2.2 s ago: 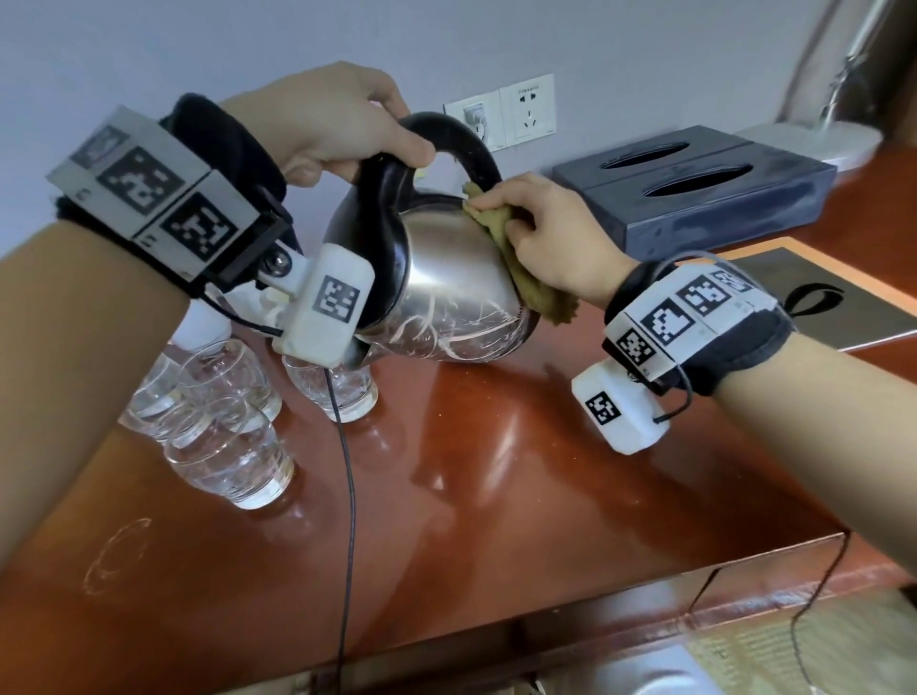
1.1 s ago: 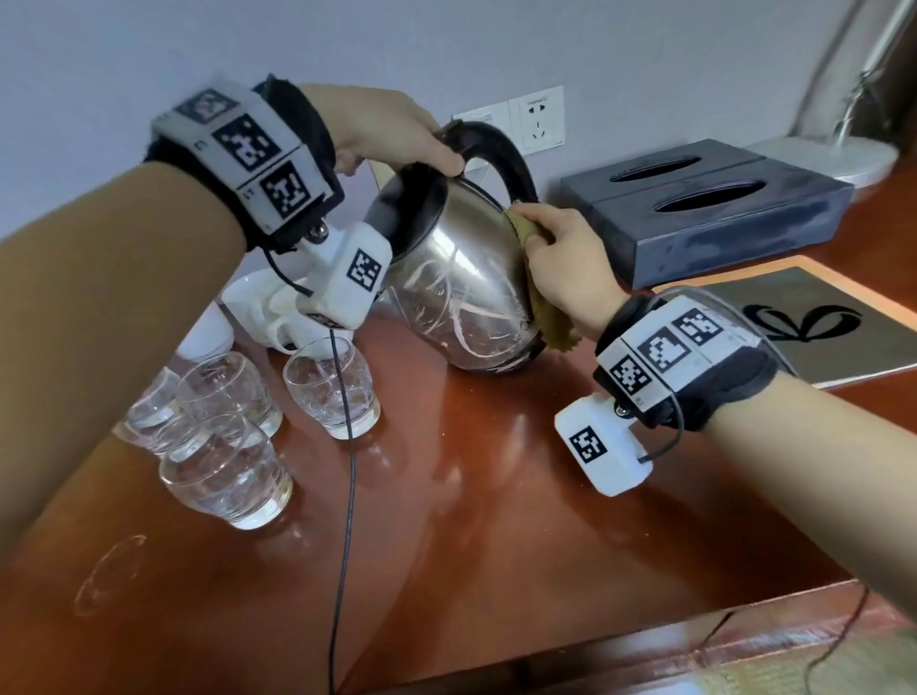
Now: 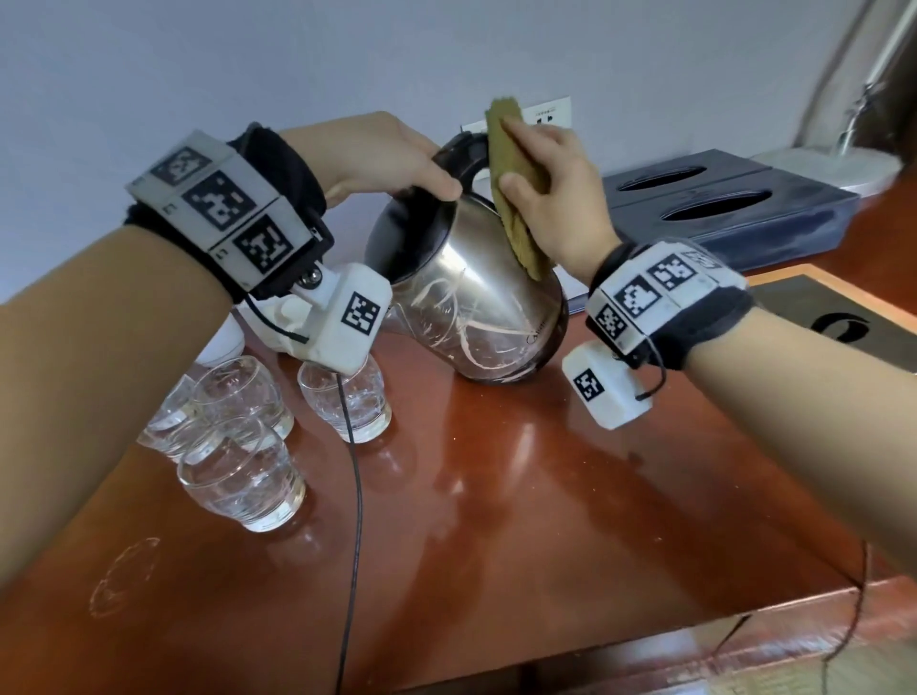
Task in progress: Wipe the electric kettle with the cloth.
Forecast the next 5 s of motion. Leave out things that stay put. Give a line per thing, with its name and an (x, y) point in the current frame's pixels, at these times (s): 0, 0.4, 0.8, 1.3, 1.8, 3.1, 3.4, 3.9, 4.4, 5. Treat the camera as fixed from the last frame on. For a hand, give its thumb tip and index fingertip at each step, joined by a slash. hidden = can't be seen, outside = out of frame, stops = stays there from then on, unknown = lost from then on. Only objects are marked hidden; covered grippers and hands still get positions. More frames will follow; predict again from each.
stainless steel electric kettle: (470, 272) (471, 270) (452, 275) (457, 287) (463, 281) (489, 273) (508, 289) (508, 289) (503, 273) (506, 268)
olive-green cloth: (513, 183) (537, 248) (535, 261) (528, 280) (530, 325) (545, 241) (566, 205) (491, 229) (399, 236) (405, 258)
left hand: (462, 183)/(458, 184) (464, 182)/(457, 181) (441, 186)/(434, 189) (463, 172)/(434, 178) (446, 163)/(407, 165) (516, 162)/(466, 179) (521, 122)/(492, 123) (509, 241)/(482, 172) (413, 242)/(400, 221) (410, 242)/(355, 212)
right hand: (510, 178)/(514, 112) (528, 207)/(523, 217) (523, 225)/(520, 225) (512, 228)/(492, 260) (525, 298)/(521, 291) (532, 238)/(567, 159) (546, 211)/(596, 149) (478, 190)/(512, 142) (535, 170)/(537, 173) (550, 179)/(561, 201)

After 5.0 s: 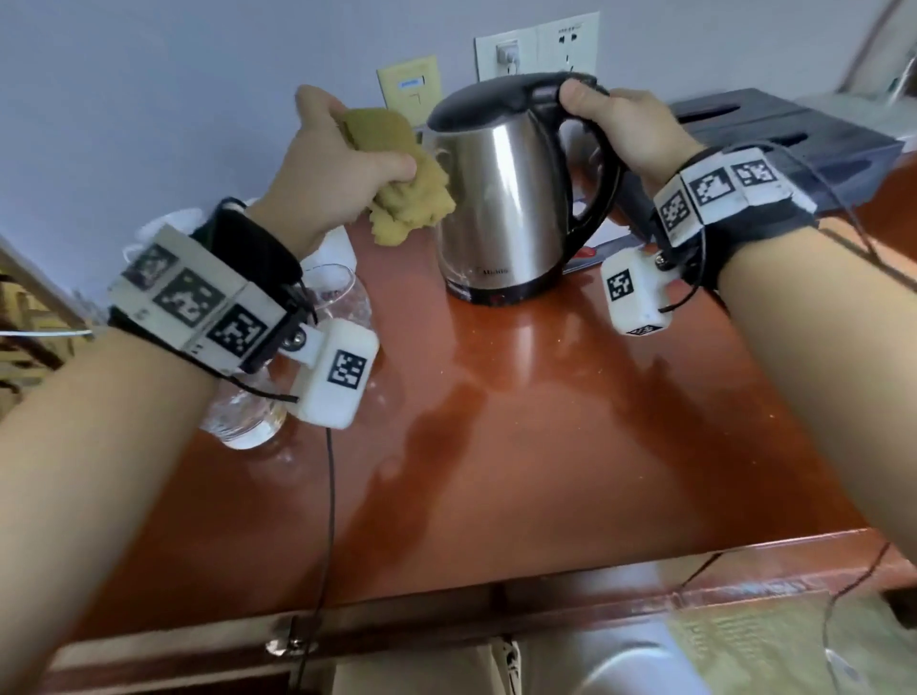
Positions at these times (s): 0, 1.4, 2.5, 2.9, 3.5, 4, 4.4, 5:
stainless steel electric kettle: (509, 193) (533, 159) (551, 145) (574, 138) (580, 162) (634, 162) (625, 164) (596, 167)
olive-green cloth: (398, 172) (486, 121) (482, 198) (501, 132) (497, 180) (605, 58) (589, 55) (558, 93)
left hand: (405, 153)/(345, 112) (494, 87)/(456, 75) (488, 201)/(452, 184) (502, 147)/(475, 109) (493, 176)/(472, 142) (619, 89)/(581, 42) (602, 96)/(569, 41) (562, 116)/(552, 61)
right hand: (567, 91)/(576, 118) (590, 74)/(610, 119) (627, 69)/(636, 118) (659, 76)/(655, 120) (676, 27)/(658, 82) (748, 86)/(719, 116) (724, 73)/(707, 111) (701, 64)/(691, 107)

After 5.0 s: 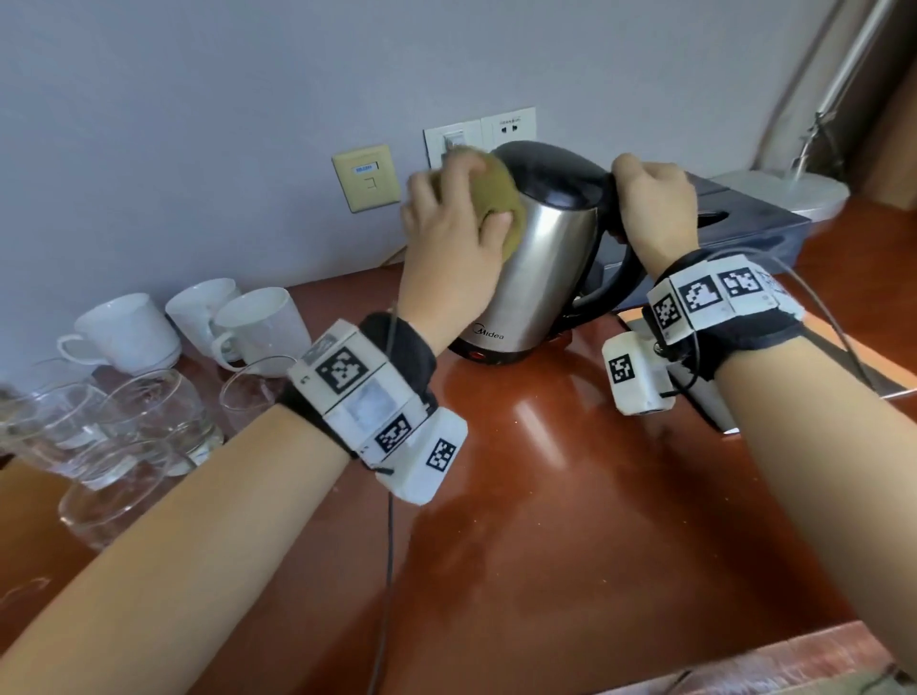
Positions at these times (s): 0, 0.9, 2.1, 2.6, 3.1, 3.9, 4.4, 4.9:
stainless steel electric kettle: (537, 254) (554, 244) (525, 252) (501, 270) (475, 332) (484, 327) (504, 292) (537, 332)
olive-green cloth: (493, 193) (432, 254) (365, 276) (369, 244) (467, 205) (519, 231) (354, 99) (443, 224)
left hand: (498, 214)/(485, 165) (424, 242)/(404, 224) (359, 271)/(346, 246) (356, 216)/(358, 202) (449, 220)/(485, 170) (469, 243)/(517, 196) (320, 109)/(328, 60) (431, 206)/(456, 189)
right hand: (620, 166)/(617, 202) (663, 196)/(650, 221) (645, 218)/(655, 243) (633, 198)/(606, 198) (593, 193)/(600, 246) (592, 176)/(581, 234) (611, 201)/(623, 229) (602, 215)/(588, 235)

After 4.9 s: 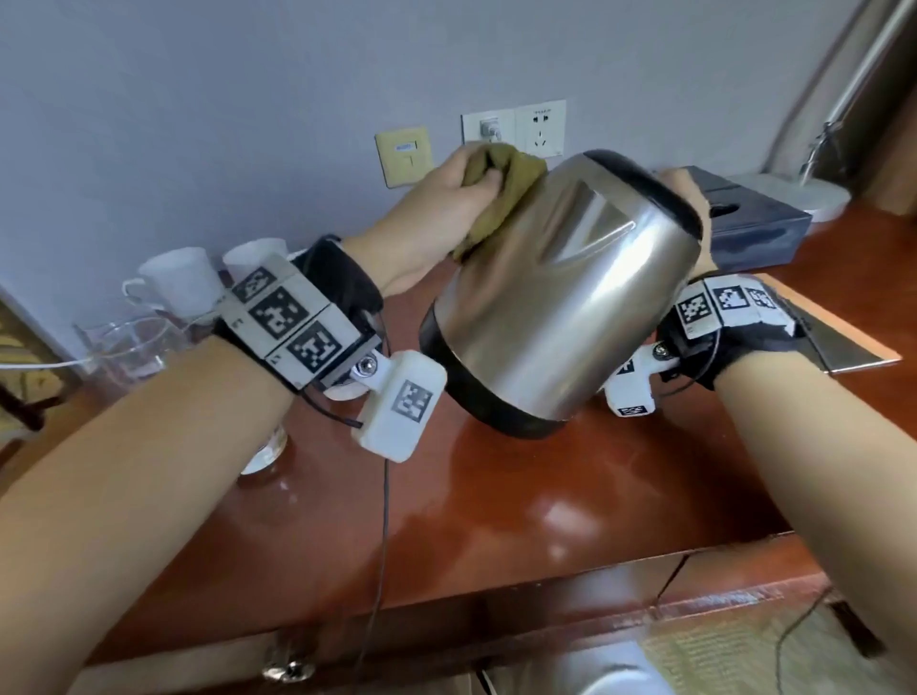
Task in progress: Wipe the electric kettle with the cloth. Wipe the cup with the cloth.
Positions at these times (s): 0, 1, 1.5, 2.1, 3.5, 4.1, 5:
stainless steel electric kettle: (566, 294) (509, 268) (499, 260) (534, 215) outside outside outside
olive-green cloth: (502, 186) (460, 197) (453, 236) (436, 288) (755, 285) (694, 235) (636, 264)
left hand: (494, 170)/(516, 157) (452, 193)/(459, 162) (457, 246)/(448, 214) (439, 268)/(413, 260) (775, 272)/(776, 239) (704, 224)/(666, 179) (568, 316)/(520, 270)
right hand: (632, 193)/(618, 209) (560, 180)/(565, 207) (528, 181)/(531, 216) (613, 136)/(626, 161) outside (739, 178)/(719, 203) (637, 256)/(624, 247)

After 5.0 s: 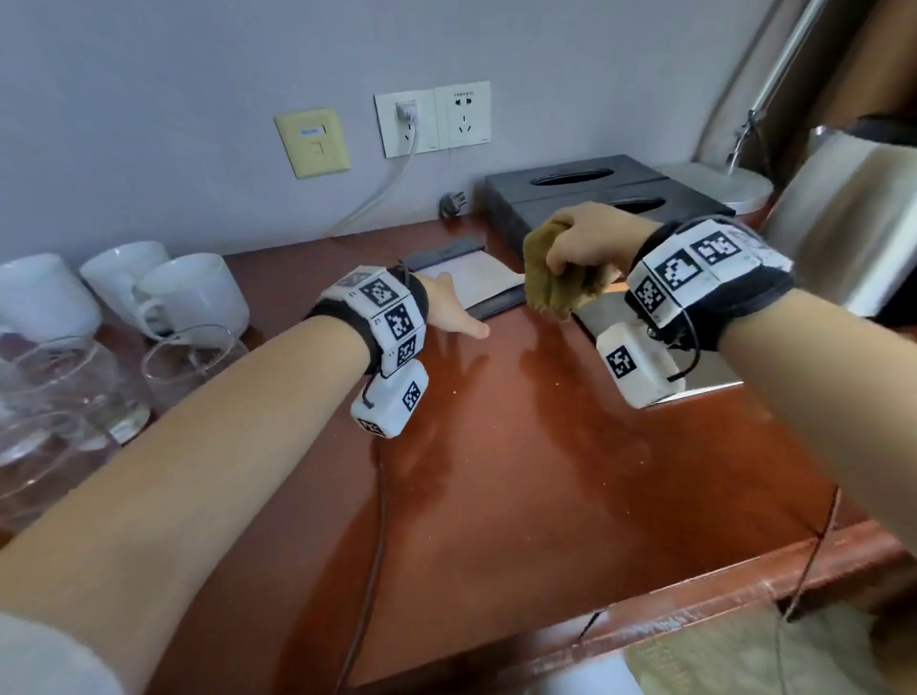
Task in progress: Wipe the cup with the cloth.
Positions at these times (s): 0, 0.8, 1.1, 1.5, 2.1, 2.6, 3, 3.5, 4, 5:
olive-green cloth: (556, 269) (523, 287) (510, 276) (369, 230) (306, 250) (326, 252) (331, 247) (330, 237) (405, 151) (446, 257)
white ceramic mug: (195, 298) (195, 298) (195, 298) (195, 298) (195, 298) (198, 298) (198, 299) (167, 195) (205, 84) (360, 288)
notepad in dark holder: (470, 277) (458, 268) (444, 268) (386, 325) stops
left hand: (488, 327)/(439, 274) (454, 315)/(425, 263) (445, 310)/(423, 275) (296, 218)/(285, 215) (179, 255)/(164, 240) (195, 307)/(204, 236) (167, 309)/(216, 252) (147, 232)/(175, 146) (212, 75)/(221, 30) (348, 296)/(353, 261)
right hand: (556, 261)/(543, 251) (513, 280)/(507, 268) (495, 269)/(492, 259) (357, 225)/(368, 204) (288, 241)/(308, 221) (314, 247)/(326, 230) (318, 241)/(332, 224) (316, 233)/(330, 212) (389, 141)/(411, 118) (435, 268)/(434, 215)

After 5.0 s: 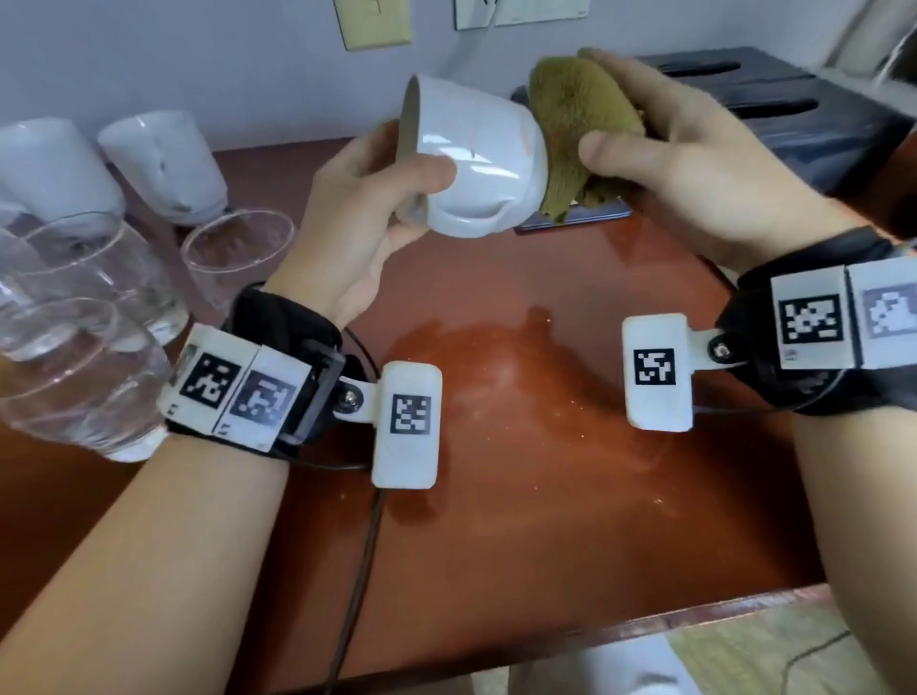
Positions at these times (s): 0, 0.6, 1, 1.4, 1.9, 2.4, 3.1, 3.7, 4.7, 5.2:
olive-green cloth: (580, 129) (521, 93) (462, 92) (441, 73) (547, 81) (538, 117) (414, 73) (427, 69) (529, 73) (529, 126)
white ceramic mug: (473, 158) (441, 144) (433, 158) (438, 159) (457, 134) (439, 148) (439, 178) (425, 159) (432, 120) (420, 148)
left hand: (453, 170)/(446, 132) (447, 165)/(399, 98) (425, 152)/(414, 123) (402, 141)/(410, 141) (456, 130)/(437, 118) (426, 106)/(437, 115) (342, 86)/(443, 130) (313, 74)/(418, 108) (335, 53)/(419, 103) (309, 106)/(341, 111)
right hand: (575, 139)/(566, 69) (499, 73)/(457, 29) (451, 124)/(433, 77) (423, 102)/(402, 48) (498, 77)/(507, 45) (491, 110)/(505, 65) (403, 101)/(373, 17) (426, 63)/(375, 18) (493, 46)/(493, 67) (448, 140)/(499, 77)

